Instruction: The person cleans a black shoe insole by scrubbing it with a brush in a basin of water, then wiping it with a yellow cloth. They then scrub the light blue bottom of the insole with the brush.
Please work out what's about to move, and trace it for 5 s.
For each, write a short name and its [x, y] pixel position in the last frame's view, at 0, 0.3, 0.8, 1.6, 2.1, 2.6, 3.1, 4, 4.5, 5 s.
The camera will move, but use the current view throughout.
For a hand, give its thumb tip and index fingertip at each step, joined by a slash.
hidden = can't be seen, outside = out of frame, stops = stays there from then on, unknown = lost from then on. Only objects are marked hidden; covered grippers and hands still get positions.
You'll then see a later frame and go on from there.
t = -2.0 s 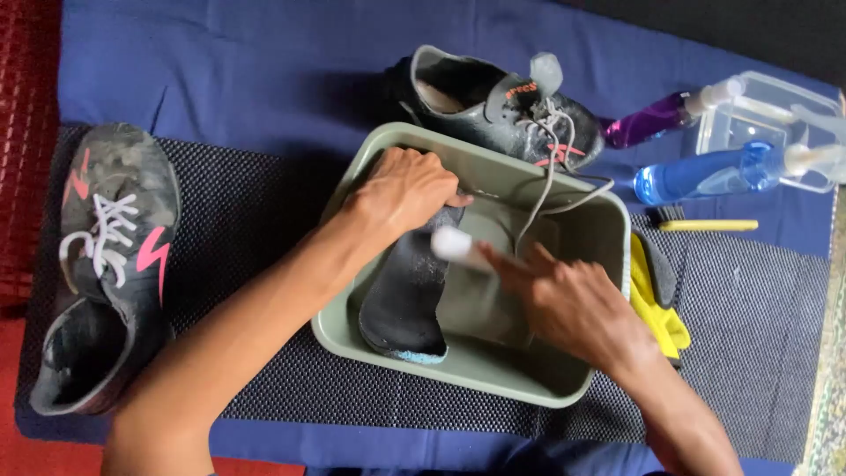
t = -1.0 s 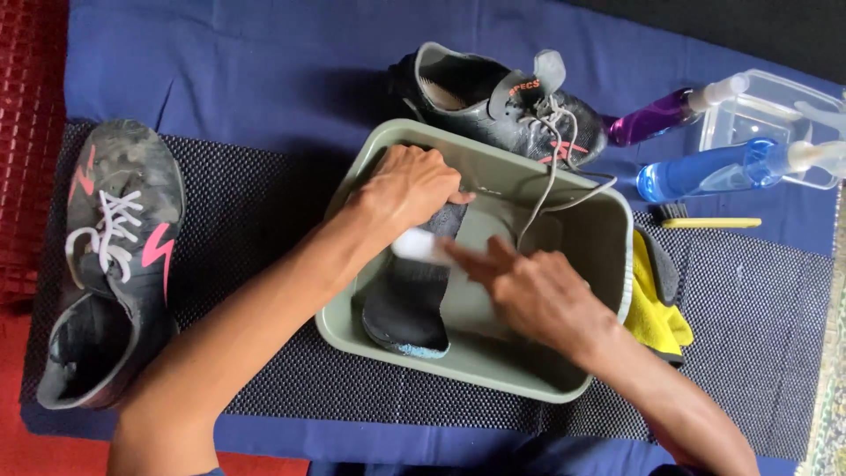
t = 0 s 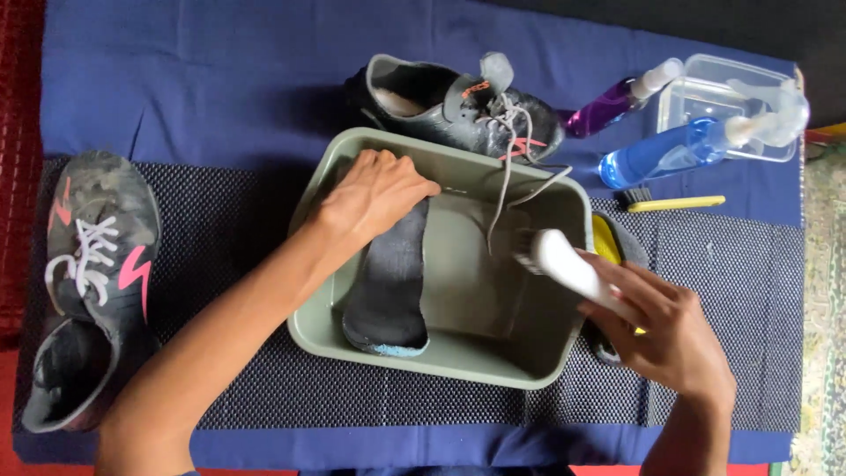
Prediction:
black shoe insole: [394, 262] [397, 263] [443, 254] [442, 254] [439, 255] [443, 256] stops
white scrub brush: [598, 288] [646, 299] [626, 285] [622, 296] stops
blue spray bottle: [687, 145] [687, 145] [687, 145] [685, 156] [595, 265] [598, 273] [651, 242] [732, 238] [690, 117] [705, 112]
left hand: [384, 187]/[417, 203] [371, 178]/[378, 191] [382, 221]/[395, 208] [391, 251]/[412, 220] [384, 250]/[405, 227] [384, 250]/[404, 229] [388, 251]/[402, 232] [393, 253]/[418, 219] [401, 241]/[398, 209] [331, 192]/[320, 140]
right hand: [584, 310]/[587, 264] [632, 326]/[637, 282] [600, 295]/[631, 265] [720, 108]/[729, 90] [560, 287]/[624, 286] [563, 288]/[543, 262] [597, 260]/[602, 227] [663, 270]/[690, 205] [717, 63]/[724, 73] [754, 141]/outside

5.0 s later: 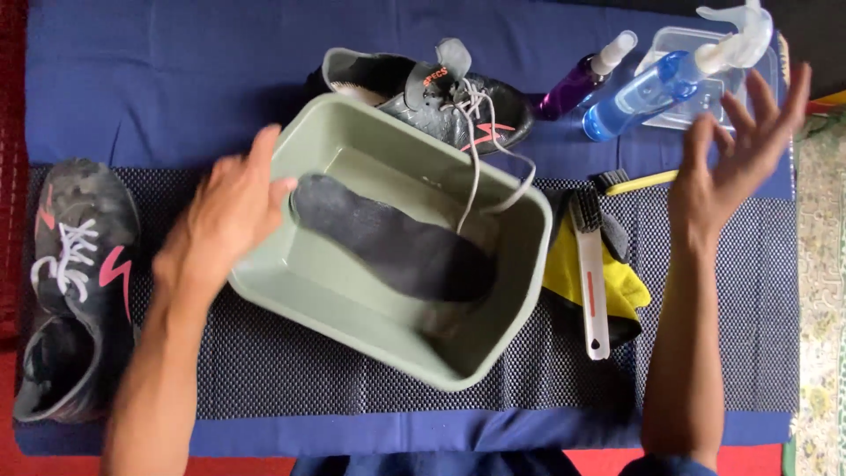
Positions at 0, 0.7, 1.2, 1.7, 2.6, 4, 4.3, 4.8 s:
black shoe insole: [393, 242] [372, 250] [377, 253] [373, 250] [371, 254] [341, 262] [341, 263] [339, 256]
white scrub brush: [591, 275] [581, 269] [702, 208] [714, 110] [734, 109] [398, 285] [393, 285] [377, 271]
green plastic basin: [390, 243] [359, 258] stops
left hand: [288, 184]/[276, 134] [354, 179]/[354, 173] [346, 215]/[364, 195] [348, 211]/[364, 195] [346, 212]/[362, 196] [309, 204]/[350, 203] stops
right hand: [705, 108]/[809, 74] [585, 277]/[592, 289] [686, 225]/[691, 214] [700, 139]/[716, 97] [721, 145]/[757, 102] [426, 295]/[353, 278] [418, 290]/[347, 277] [392, 276]/[335, 259]

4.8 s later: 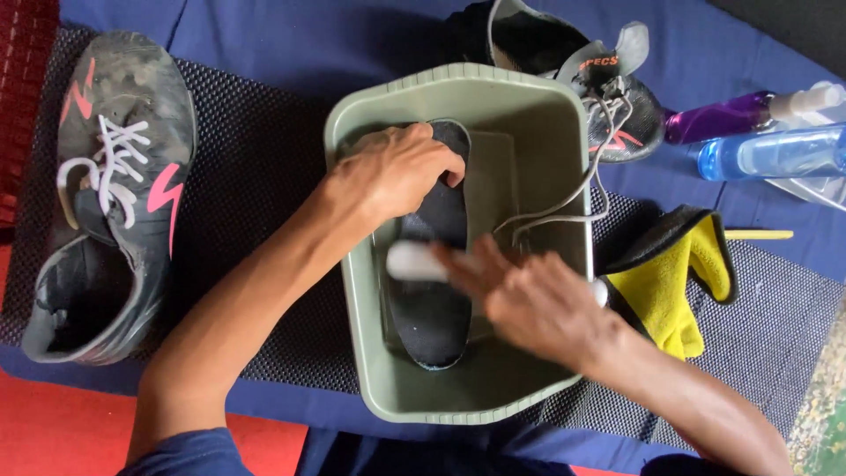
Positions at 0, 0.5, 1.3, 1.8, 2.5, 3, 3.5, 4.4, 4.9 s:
black shoe insole: [431, 238] [431, 245] [430, 249] [428, 244] [431, 250] [430, 249] [428, 250] [429, 253] [437, 258]
white scrub brush: [492, 275] [500, 258] [534, 265] [525, 306] [531, 293] [534, 309] [519, 276] [500, 237] [507, 286]
left hand: [407, 166]/[453, 180] [408, 173]/[450, 182] [409, 176]/[451, 181] [409, 177]/[450, 181] [410, 181]/[455, 182] [409, 183]/[457, 183] [410, 174]/[454, 184] [438, 157]/[448, 200] [415, 159]/[452, 185]
right hand: [493, 279]/[436, 245] [509, 266]/[440, 229] [537, 260]/[479, 214] [532, 311]/[486, 256] [529, 293]/[492, 236] [535, 307]/[496, 248] [529, 287]/[488, 231] [502, 247]/[460, 198] [514, 289]/[467, 237]

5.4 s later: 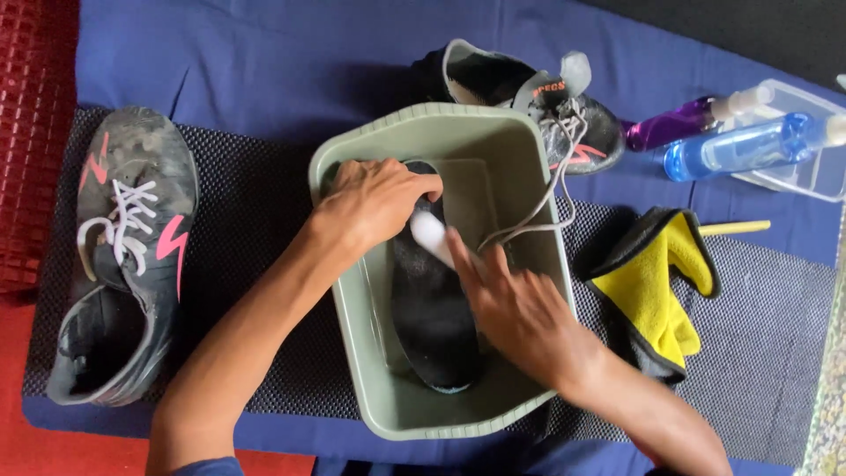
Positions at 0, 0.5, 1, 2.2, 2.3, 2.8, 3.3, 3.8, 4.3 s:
black shoe insole: [427, 278] [428, 278] [429, 279] [418, 282] [418, 282] [416, 272] stops
white scrub brush: [482, 284] [492, 274] [500, 284] [494, 320] [506, 319] [477, 329] [468, 325] [466, 297] [471, 319]
left hand: [389, 187]/[428, 199] [387, 186]/[429, 196] [395, 190]/[429, 202] [399, 214]/[432, 199] [391, 209]/[431, 200] [402, 246]/[434, 191] [396, 237]/[434, 190] [388, 222]/[433, 189] [392, 225]/[432, 192]
right hand: [493, 279]/[452, 231] [498, 276]/[461, 227] [506, 303]/[471, 245] [511, 322]/[457, 278] [522, 324]/[460, 280] [484, 329]/[413, 306] [453, 328]/[407, 297] [483, 304]/[406, 274] [482, 328]/[407, 302]

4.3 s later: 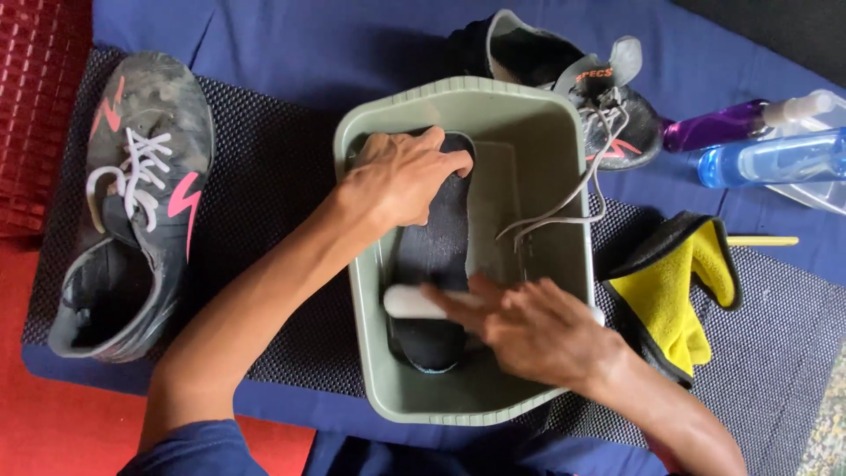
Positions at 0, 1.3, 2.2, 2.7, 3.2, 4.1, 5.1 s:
black shoe insole: [434, 251] [430, 251] [433, 252] [429, 252] [487, 232] [448, 220] [452, 214]
white scrub brush: [489, 308] [546, 303] [549, 346] [587, 349] [568, 338] [578, 321] outside
left hand: [414, 203]/[459, 172] [414, 203]/[461, 172] [423, 215]/[463, 171] [431, 165]/[469, 180] [488, 143]/[490, 177] [406, 194]/[467, 185] [433, 229]/[477, 169]
right hand: [499, 318]/[424, 284] [542, 304]/[491, 250] [532, 356]/[485, 299] [575, 375]/[550, 308] [560, 361]/[534, 297] [575, 346]/[552, 289] [841, 190]/outside

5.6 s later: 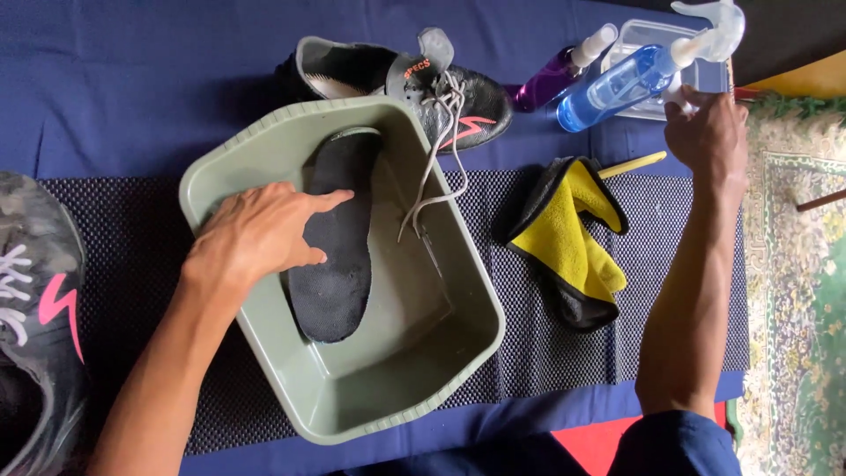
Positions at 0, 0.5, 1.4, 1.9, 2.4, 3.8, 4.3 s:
white scrub brush: [678, 93] [696, 91] [419, 317] [392, 312] [393, 295] [428, 323] [435, 295]
left hand: [321, 255]/[348, 186] [320, 257]/[348, 188] [298, 260]/[346, 194] [281, 219]/[348, 196] [277, 225]/[348, 197] [300, 232]/[308, 213] [309, 220]/[295, 229]
right hand: [669, 105]/[682, 86] [695, 102]/[689, 96] [435, 324]/[371, 288] [412, 323]/[343, 292] [412, 310]/[343, 282] [429, 322]/[375, 289] [438, 300]/[384, 264]

